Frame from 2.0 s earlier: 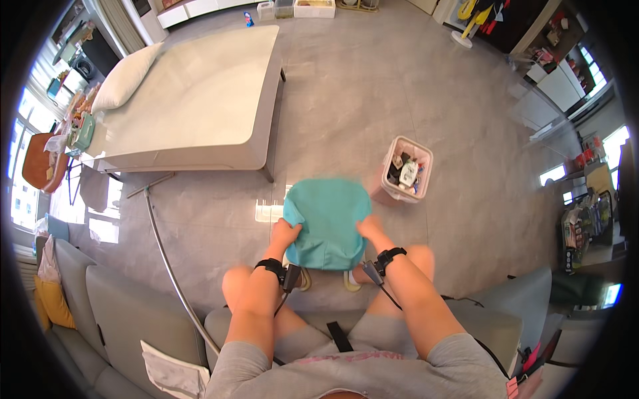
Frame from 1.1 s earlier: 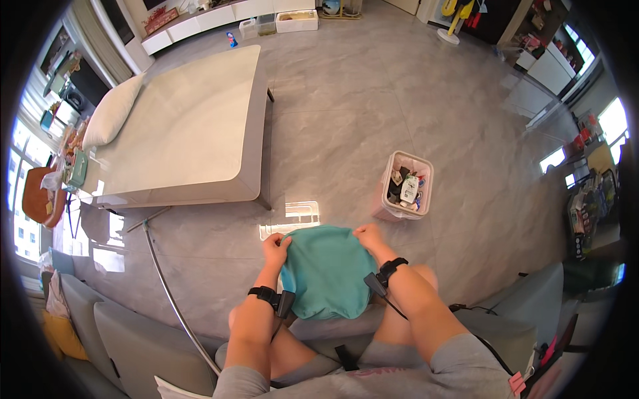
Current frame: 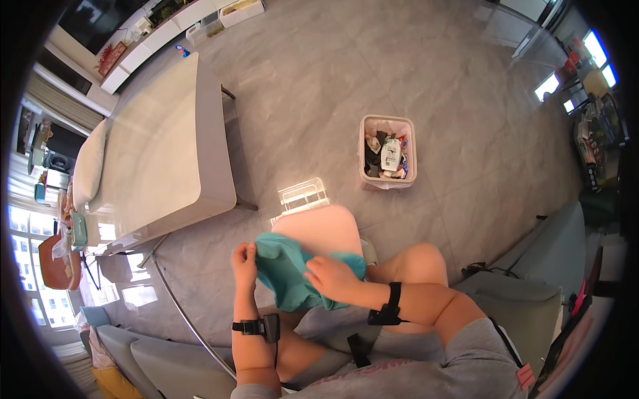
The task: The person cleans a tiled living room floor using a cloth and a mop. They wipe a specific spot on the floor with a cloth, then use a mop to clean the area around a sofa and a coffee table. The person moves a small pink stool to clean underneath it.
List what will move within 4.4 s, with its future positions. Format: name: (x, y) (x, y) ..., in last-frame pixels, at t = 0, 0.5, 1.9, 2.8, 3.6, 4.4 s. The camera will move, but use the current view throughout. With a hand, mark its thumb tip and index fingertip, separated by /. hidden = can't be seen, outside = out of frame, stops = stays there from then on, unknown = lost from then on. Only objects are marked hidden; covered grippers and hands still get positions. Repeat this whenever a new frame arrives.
teal cloth cover: (295, 274) (244, 278) (235, 251) (260, 259) (338, 304) (592, 279)
small pink stool: (319, 235) (319, 246) (272, 154) (276, 151) stops
left hand: (251, 243)/(255, 250) (171, 267)/(176, 274) (214, 252)/(218, 263) (214, 243)/(225, 246) (298, 289)/(296, 271) (228, 327)/(229, 317)
right hand: (307, 277)/(314, 272) (331, 282)/(346, 303) (261, 178)/(251, 164) (279, 243)/(277, 222) (342, 309)/(359, 274) (593, 280)/(586, 281)

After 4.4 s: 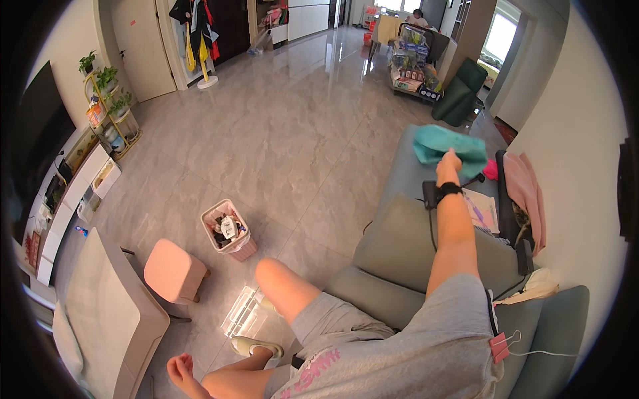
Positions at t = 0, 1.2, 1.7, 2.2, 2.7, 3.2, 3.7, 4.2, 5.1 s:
long-handled squeegee mop: hidden outside outside outside outside outside (205, 394) (199, 388) (205, 369)
left hand: (178, 361)/(178, 358) outside outside outside (240, 368)/(255, 363) (212, 370)/(220, 364) outside (201, 344)/(220, 339) (294, 300)/(317, 301)
right hand: (449, 147)/(446, 155) (188, 311)/(188, 313) outside outside outside/(233, 398) outside (238, 372)/(240, 359) (202, 393)/(203, 385) (221, 368)/(223, 360)

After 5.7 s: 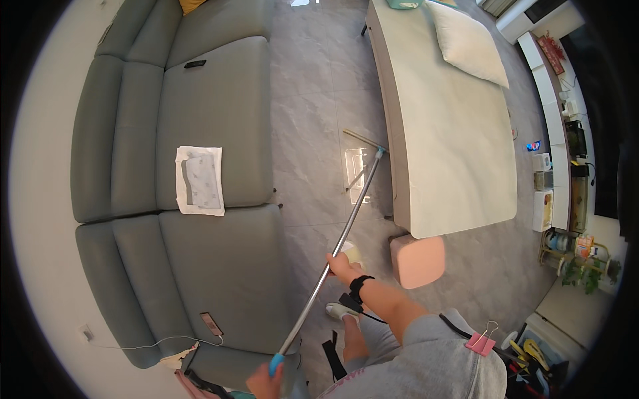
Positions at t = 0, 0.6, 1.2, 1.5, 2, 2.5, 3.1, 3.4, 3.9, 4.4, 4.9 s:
long-handled squeegee mop: (337, 249) (295, 279) (323, 340) (320, 350) (321, 354) (320, 344) (308, 343) (314, 357) (351, 362) (365, 372) (364, 353)
left hand: (275, 379)/(267, 379) outside outside outside outside outside outside outside outside outside outside
right hand: (325, 258)/(325, 267) (278, 296)/(281, 304) (313, 339)/(317, 345) (312, 351)/(315, 356) (313, 366)/(318, 369) (313, 341)/(315, 348) (302, 352)/(307, 357) (314, 367)/(322, 371) (352, 376)/(360, 377) (366, 386)/(374, 387) (357, 350)/(363, 351)

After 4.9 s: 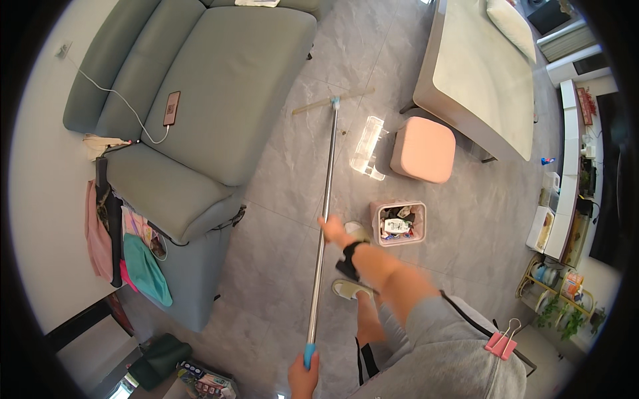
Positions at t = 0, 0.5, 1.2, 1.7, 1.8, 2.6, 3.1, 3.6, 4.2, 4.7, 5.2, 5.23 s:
long-handled squeegee mop: (323, 224) (309, 305) (321, 323) (312, 310) (305, 322) (317, 333) (307, 327) (287, 336) (253, 325) (265, 270) (275, 267) (274, 269)
left hand: (315, 363)/(308, 365) outside outside outside outside outside outside outside (257, 303)/(262, 306) (265, 257)/(271, 261) (276, 252)/(281, 256) (276, 253)/(280, 257)
right hand: (314, 222)/(319, 233) (300, 326)/(307, 334) (314, 342)/(322, 346) (305, 316)/(307, 322) (296, 334)/(298, 338) (312, 344)/(316, 350) (302, 330)/(309, 335) (278, 338)/(283, 344) (323, 261)/(320, 267) (408, 210)/(407, 209) (414, 210)/(417, 211) (414, 210)/(417, 210)

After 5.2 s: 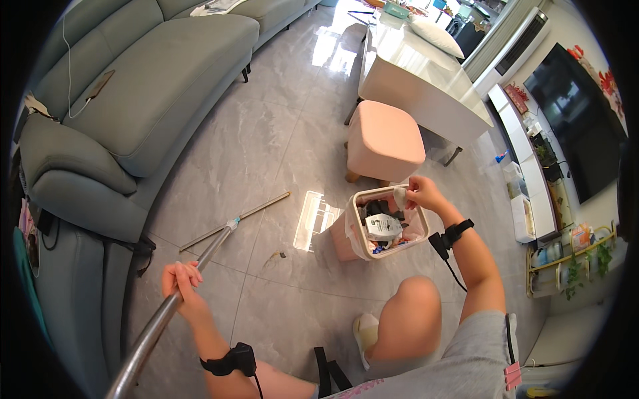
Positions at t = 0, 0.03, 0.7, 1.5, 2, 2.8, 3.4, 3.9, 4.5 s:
long-handled squeegee mop: (175, 299) (174, 303) (149, 314) (155, 315) (163, 310) (169, 303) (169, 306) stops
crumpled white wipe: (401, 198) (400, 198) (296, 270) (241, 263) (200, 274) (289, 245) (278, 244) (254, 275) (254, 287)
left hand: (176, 264)/(187, 277) (176, 267)/(186, 280) (154, 275)/(166, 290) (170, 275)/(177, 276) (190, 274)/(189, 272) (185, 264)/(190, 261) stops
right hand: (406, 193)/(410, 192) (406, 192)/(410, 191) (298, 264)/(299, 265) (247, 261)/(245, 260) (208, 273)/(206, 266) (289, 245)/(294, 236) (283, 252)/(283, 244) (259, 283)/(257, 272) (262, 292)/(256, 285)

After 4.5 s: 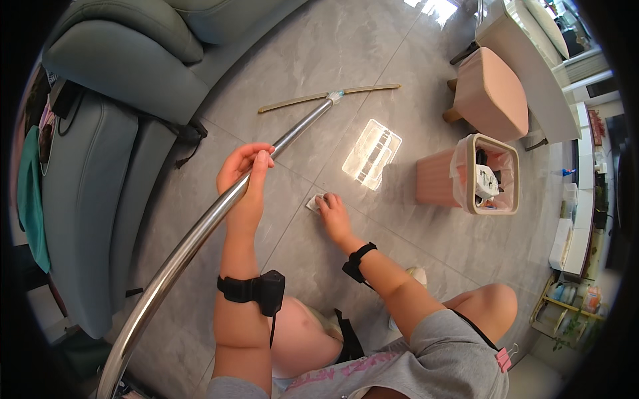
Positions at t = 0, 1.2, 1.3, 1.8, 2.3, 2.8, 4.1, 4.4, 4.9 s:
long-handled squeegee mop: (214, 213) (213, 212) (212, 211) (213, 209) (213, 210) (210, 206) (211, 207) (207, 201) (212, 198)
crumpled white wipe: (316, 202) (317, 215) (318, 215) (316, 183) (328, 215) (313, 207) (288, 243) (298, 279) (382, 189)
right hand: (323, 211)/(319, 200) (328, 219)/(322, 210) (328, 218)/(322, 210) (323, 190)/(321, 185) (339, 218)/(334, 211) (320, 211)/(319, 204) (299, 248)/(291, 240) (304, 277)/(298, 276) (389, 194)/(386, 186)

